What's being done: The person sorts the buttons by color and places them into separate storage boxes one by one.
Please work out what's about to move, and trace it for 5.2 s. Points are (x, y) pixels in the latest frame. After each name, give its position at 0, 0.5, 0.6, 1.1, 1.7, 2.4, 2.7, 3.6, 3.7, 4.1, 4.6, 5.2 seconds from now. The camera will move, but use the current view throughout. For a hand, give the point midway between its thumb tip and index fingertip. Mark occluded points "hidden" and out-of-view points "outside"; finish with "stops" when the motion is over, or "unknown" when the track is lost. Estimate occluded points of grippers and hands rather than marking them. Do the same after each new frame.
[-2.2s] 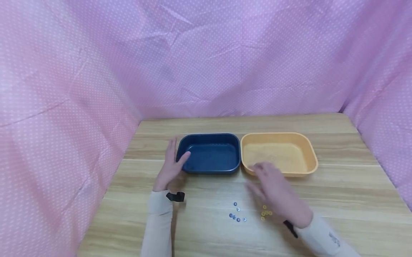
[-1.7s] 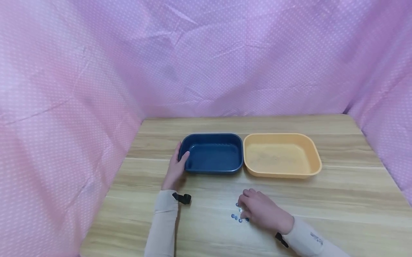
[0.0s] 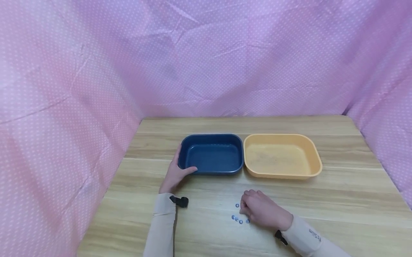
small blue button: hidden (238, 180) (237, 170) (236, 154) (233, 150) (234, 165) stops
right hand: (241, 213) (237, 185) (238, 177) (239, 160) (237, 154) (236, 153) (236, 155) (230, 202) (230, 205) (231, 207) (231, 211) (234, 216)

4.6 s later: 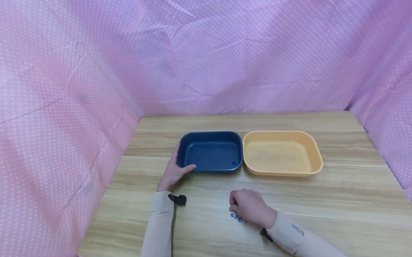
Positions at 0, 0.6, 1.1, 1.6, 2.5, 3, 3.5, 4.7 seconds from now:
small blue button: (232, 215) hidden hidden hidden (225, 175) (223, 159) (225, 151) (224, 163)
right hand: (229, 211) (233, 216) (238, 221) (238, 219) (225, 181) (225, 164) (228, 156) (232, 207)

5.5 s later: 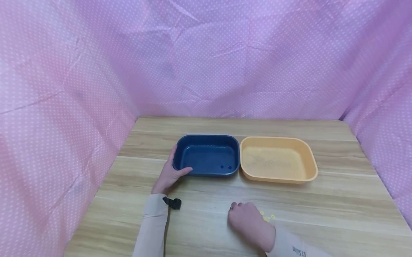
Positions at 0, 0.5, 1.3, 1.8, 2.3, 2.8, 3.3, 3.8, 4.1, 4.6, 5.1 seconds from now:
small blue button: hidden hidden hidden (225, 182) (227, 163) (228, 156) (228, 153) (226, 164) stops
right hand: (238, 220) (236, 222) (236, 215) (226, 185) (228, 166) (230, 161) (228, 155) (223, 164) (226, 207) (234, 221) (240, 219)

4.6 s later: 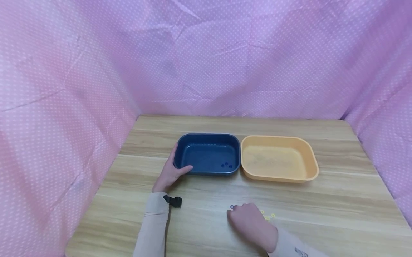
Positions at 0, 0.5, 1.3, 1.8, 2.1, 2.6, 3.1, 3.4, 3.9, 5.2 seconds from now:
small blue button: (232, 207) (232, 207) (232, 207) hidden hidden hidden (228, 203) (228, 182) (229, 163) (223, 161)
right hand: (235, 220) (241, 218) (237, 211) (237, 215) (235, 216) (235, 216) (229, 207) (229, 187) (229, 167) (222, 171)

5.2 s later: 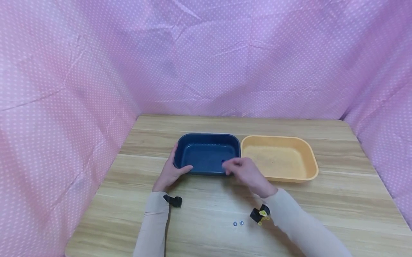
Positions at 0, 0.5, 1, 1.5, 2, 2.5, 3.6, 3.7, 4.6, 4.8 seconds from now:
small blue button: (241, 223) hidden hidden hidden hidden hidden (230, 179) (232, 173) (231, 161) (231, 160)
right hand: (222, 171) (228, 220) (234, 215) (240, 221) (244, 223) (238, 222) (231, 186) (234, 179) (231, 166) (231, 164)

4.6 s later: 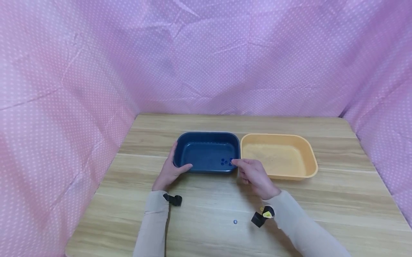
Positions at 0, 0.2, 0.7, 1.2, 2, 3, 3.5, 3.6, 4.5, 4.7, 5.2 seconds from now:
small blue button: (235, 221) (235, 221) (235, 221) hidden hidden (234, 180) (232, 171) (231, 169) (226, 154) (224, 157) (220, 165)
right hand: (231, 165) (230, 163) (225, 177) (233, 218) (240, 225) (234, 187) (232, 177) (231, 174) (226, 158) (230, 157) (258, 212)

